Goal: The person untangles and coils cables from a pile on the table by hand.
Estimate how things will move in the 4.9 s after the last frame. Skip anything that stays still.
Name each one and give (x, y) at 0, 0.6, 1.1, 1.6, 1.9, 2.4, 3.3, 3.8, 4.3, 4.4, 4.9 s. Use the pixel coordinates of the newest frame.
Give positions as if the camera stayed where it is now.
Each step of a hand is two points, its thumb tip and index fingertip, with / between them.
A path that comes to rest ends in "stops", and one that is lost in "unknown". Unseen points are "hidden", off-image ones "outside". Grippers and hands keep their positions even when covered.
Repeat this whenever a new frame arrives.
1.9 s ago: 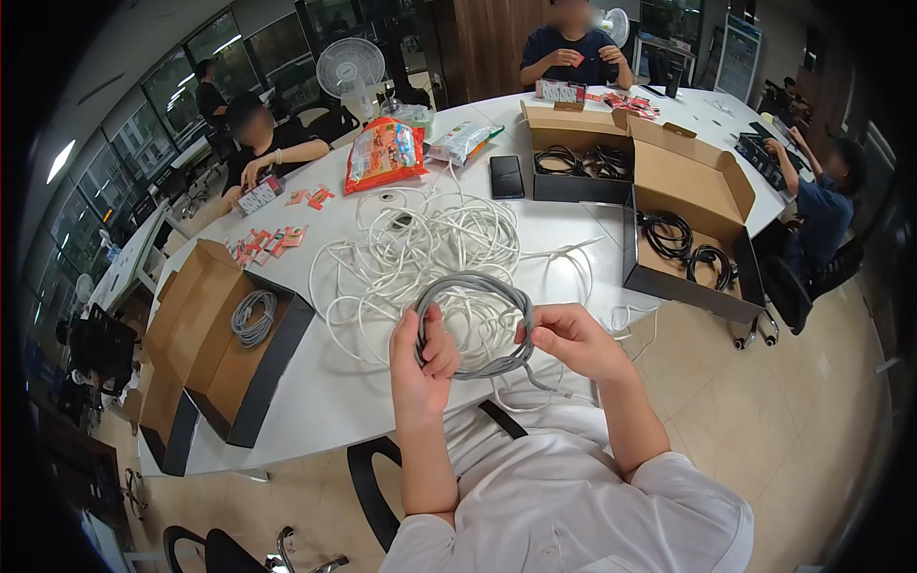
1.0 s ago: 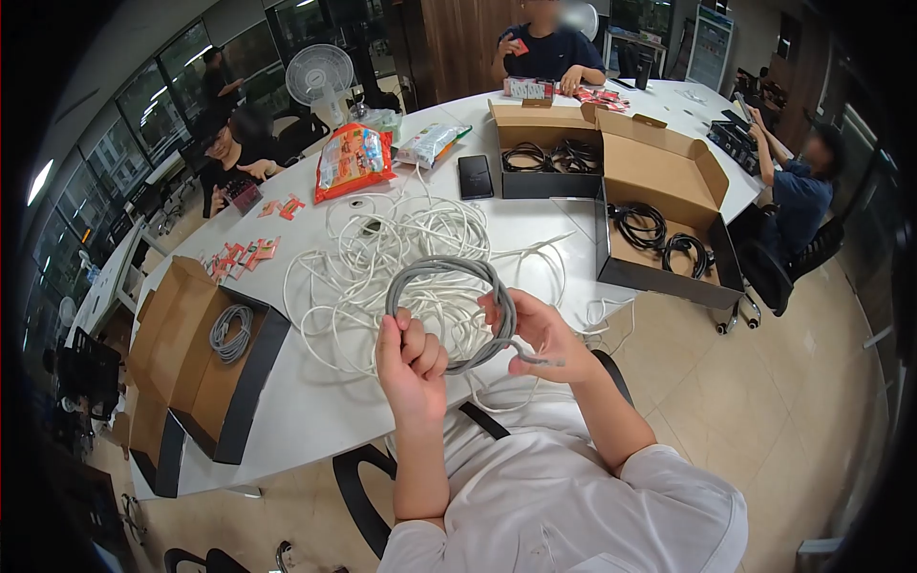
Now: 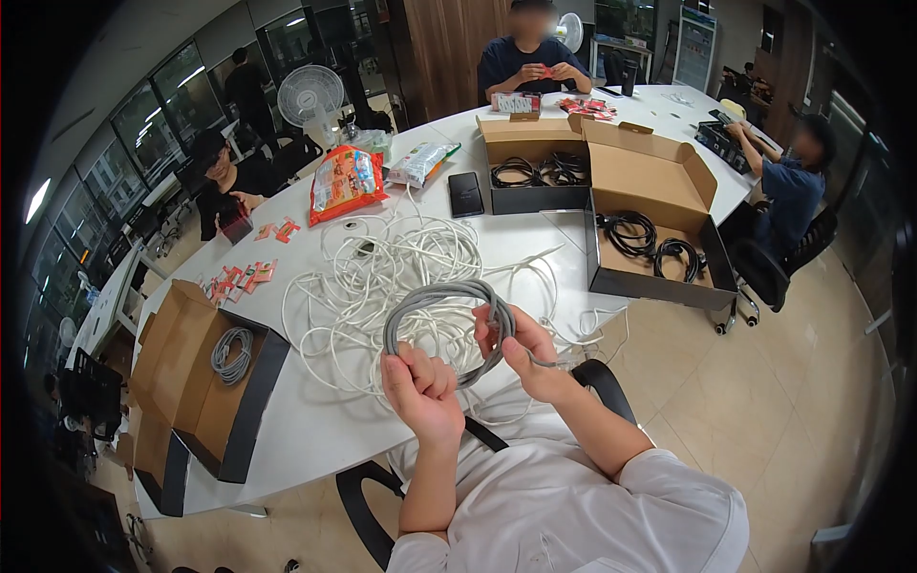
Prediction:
gray coiled cable: (449, 334) (455, 337) (472, 341) (484, 340) (471, 339) (489, 349) (495, 372) (535, 457) (505, 446) (495, 436) (478, 369)
left hand: (386, 355)/(411, 368) (394, 334)/(409, 348) (410, 327)/(423, 342) (421, 323)/(435, 340) (408, 330)/(419, 348) (425, 327)/(436, 347) (418, 355)/(436, 379) (452, 424)/(466, 450) (418, 442)/(442, 463) (407, 431)/(430, 447) (408, 358)/(427, 379)
right hand: (502, 346)/(476, 311) (531, 391)/(471, 326) (551, 389)/(476, 347) (567, 385)/(489, 360) (549, 386)/(479, 355) (568, 399)/(499, 377) (564, 368)/(537, 438) (566, 491)/(523, 517) (585, 461)/(497, 455) (594, 454)/(503, 437) (561, 340)/(525, 402)

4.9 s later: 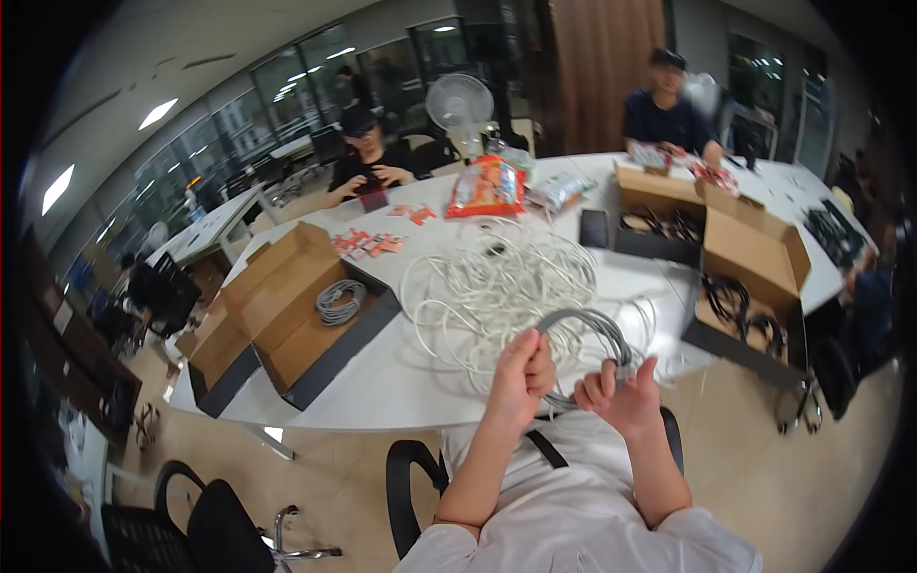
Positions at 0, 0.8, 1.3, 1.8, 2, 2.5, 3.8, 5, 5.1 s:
gray coiled cable: (583, 355) (553, 332) (543, 347) (487, 381) (503, 362) (514, 331) (296, 320) (306, 336) (306, 336)
left hand: (529, 330)/(538, 353) (509, 306)/(518, 315) (495, 334)/(517, 335) (481, 371)/(485, 350) (497, 367)/(500, 343) (510, 334)/(514, 316) (304, 326)/(300, 325) (558, 348)/(569, 279) (557, 351)/(567, 286)
right hand: (655, 351)/(612, 396) (596, 339)/(545, 339) (618, 348)/(594, 338) (612, 456)/(595, 427) (729, 344)/(763, 301) (709, 183)/(722, 132) (520, 267)/(507, 239) (634, 259)/(631, 237) (639, 266)/(634, 240)

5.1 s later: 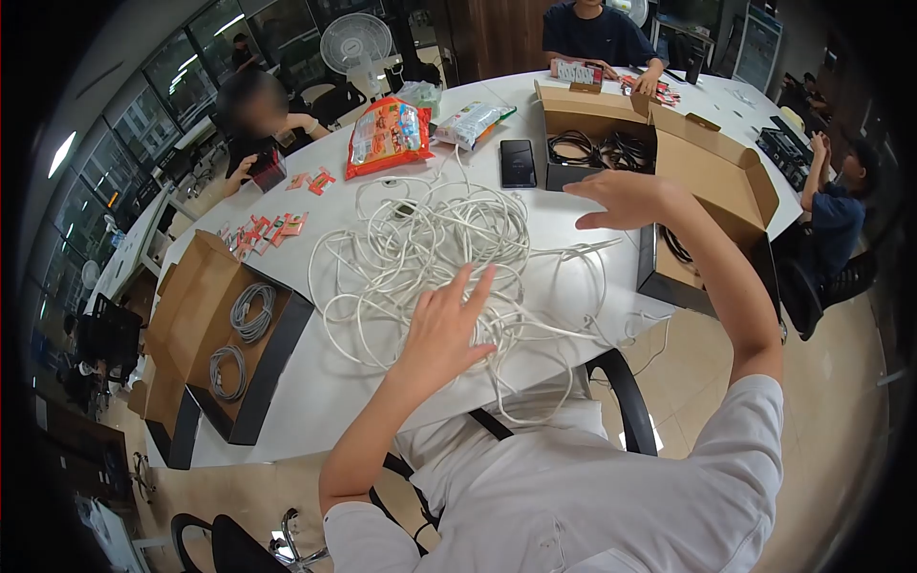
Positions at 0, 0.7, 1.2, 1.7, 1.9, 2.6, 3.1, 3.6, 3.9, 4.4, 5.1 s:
tangled pile of white cables: (421, 262) (407, 274) (386, 281) (380, 284) (387, 280) (396, 288) (417, 291) (410, 286) stops
loosely coiled white cable: (487, 228) (487, 228) (484, 227) (526, 149) (552, 94) (697, 77) (617, 119) (564, 176) (538, 156) (518, 240) (593, 165)
left hand: (491, 347)/(490, 270) (309, 238)/(294, 248) (264, 262)/(271, 279) (249, 264)/(253, 280) (253, 252)/(256, 268) (316, 247)/(309, 259) (379, 261)/(369, 206) (442, 283)/(439, 237) (487, 266)/(462, 250) (480, 217)/(481, 220) (524, 381)/(527, 305)
right hand: (583, 226)/(572, 188) (539, 255)/(538, 222) (533, 250)/(510, 230) (549, 132)/(538, 119) (577, 64)/(570, 48) (722, 73)/(715, 76) (640, 80)/(632, 70) (595, 145)/(582, 135) (582, 124)/(570, 113) (549, 240)/(535, 210) (609, 162)/(602, 158)

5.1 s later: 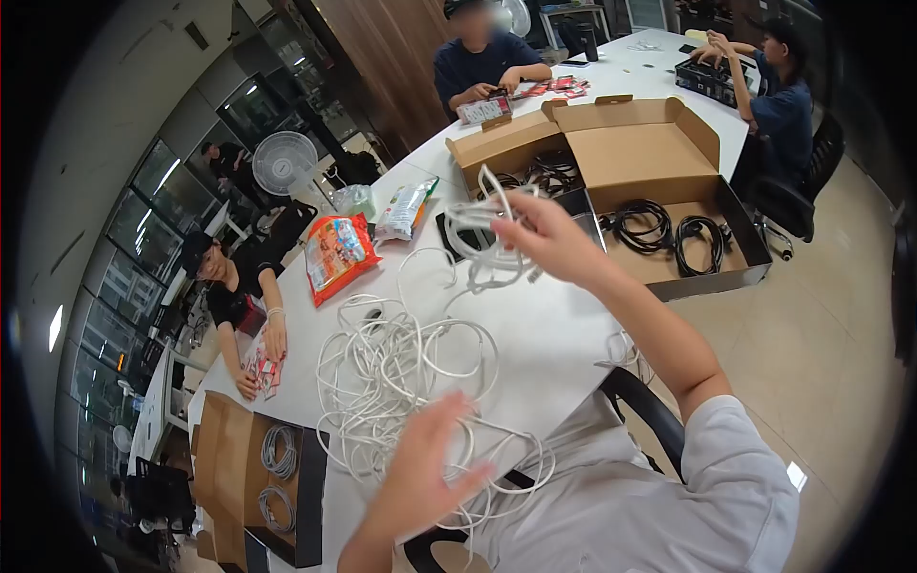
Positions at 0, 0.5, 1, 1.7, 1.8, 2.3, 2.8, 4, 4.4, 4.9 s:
tangled pile of white cables: (393, 381) (390, 401) (369, 377) (361, 375) (361, 375) (392, 385) (394, 395) (382, 371) stops
loosely coiled white cable: (491, 233) (526, 148) (649, 63) (515, 175) (518, 179) (465, 276) (484, 266) stops
single white cable: (622, 352) (622, 352) (622, 352) (622, 352) (622, 352) (622, 352) (615, 358) (469, 445) (587, 417) (517, 434)
left hand: (496, 467)/(474, 401) (490, 473)/(467, 430) (426, 426)/(410, 389) (457, 331)/(452, 309) (444, 306)/(446, 302) (380, 283)/(396, 291) (382, 302)/(385, 300) (485, 477)/(495, 488) (608, 462)/(608, 467) (381, 480)/(395, 482)
right hand: (501, 226)/(498, 221) (562, 122)/(548, 116) (727, 71)/(700, 49) (573, 149)/(551, 162) (558, 158)/(545, 169) (514, 308)/(492, 280) (630, 346)/(608, 339) (471, 321)/(461, 345) (704, 39)/(639, 46) (764, 57)/(733, 56)

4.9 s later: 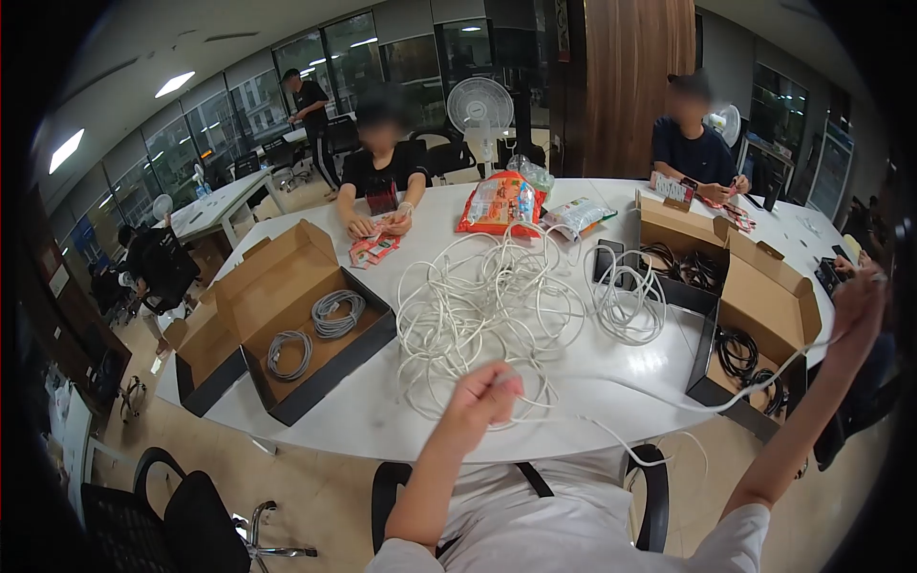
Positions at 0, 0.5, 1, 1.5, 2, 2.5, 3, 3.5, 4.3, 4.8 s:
single white cable: (659, 397) (566, 387) (588, 324) (491, 415) (467, 377) (458, 265) (633, 435) (703, 438) (658, 296) (648, 267)
left hand: (511, 382)/(515, 392) (476, 323)/(485, 327) (450, 313)/(458, 305) (255, 417)/(262, 400) (330, 375)/(329, 354) (362, 329)/(334, 296) (628, 426)/(639, 384) (609, 448)/(646, 412) (487, 252)/(505, 260) (454, 271)/(453, 270)
right hand: (876, 277)/(863, 267) (576, 453)/(570, 422) (615, 383)/(615, 357) (633, 353)/(629, 355) (593, 416)/(583, 357) (580, 406)/(581, 370) (620, 402)/(623, 385) (801, 378)/(729, 347) (817, 290)/(745, 277) (825, 267)/(806, 279)

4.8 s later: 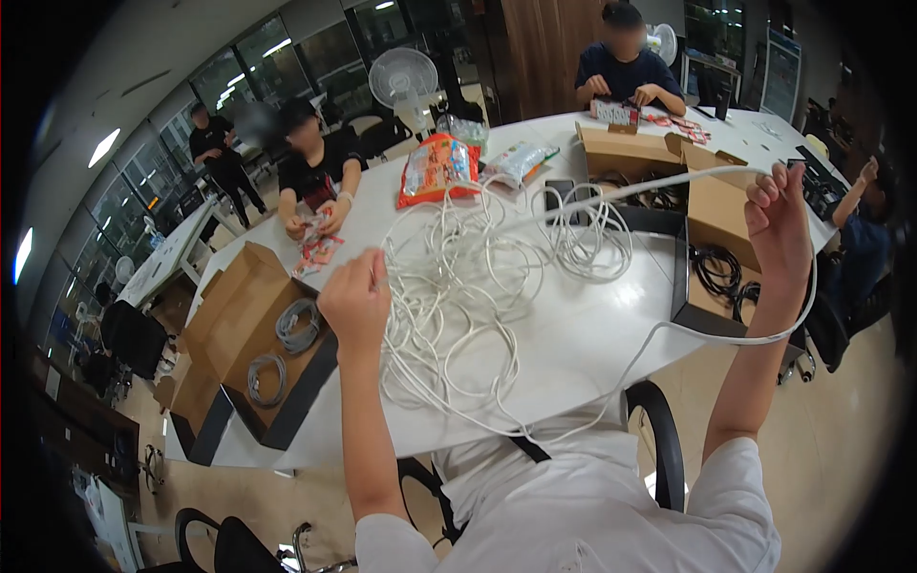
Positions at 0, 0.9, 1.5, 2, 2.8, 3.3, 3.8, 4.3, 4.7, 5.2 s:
single white cable: (580, 205) (475, 205) (401, 261) (468, 258) (508, 277) (503, 289) (503, 310) (512, 308) (521, 303) (512, 297)
left hand: (379, 259)/(377, 258) (306, 199)/(363, 209) (335, 166)/(368, 184) (403, 223)/(435, 222) (495, 255)/(506, 258) (478, 266)/(514, 261) (488, 292)/(519, 298) (499, 307)/(506, 334) (510, 314)/(508, 307) (467, 276)/(479, 303)
right hand: (800, 168)/(780, 184) (684, 221)/(685, 207) (512, 370)/(494, 403) (535, 259)/(518, 252) (533, 291)/(520, 269) (526, 275)/(527, 261) (524, 287)/(520, 284) (521, 303)/(535, 301) (520, 300)/(533, 293) (524, 297)/(521, 299)

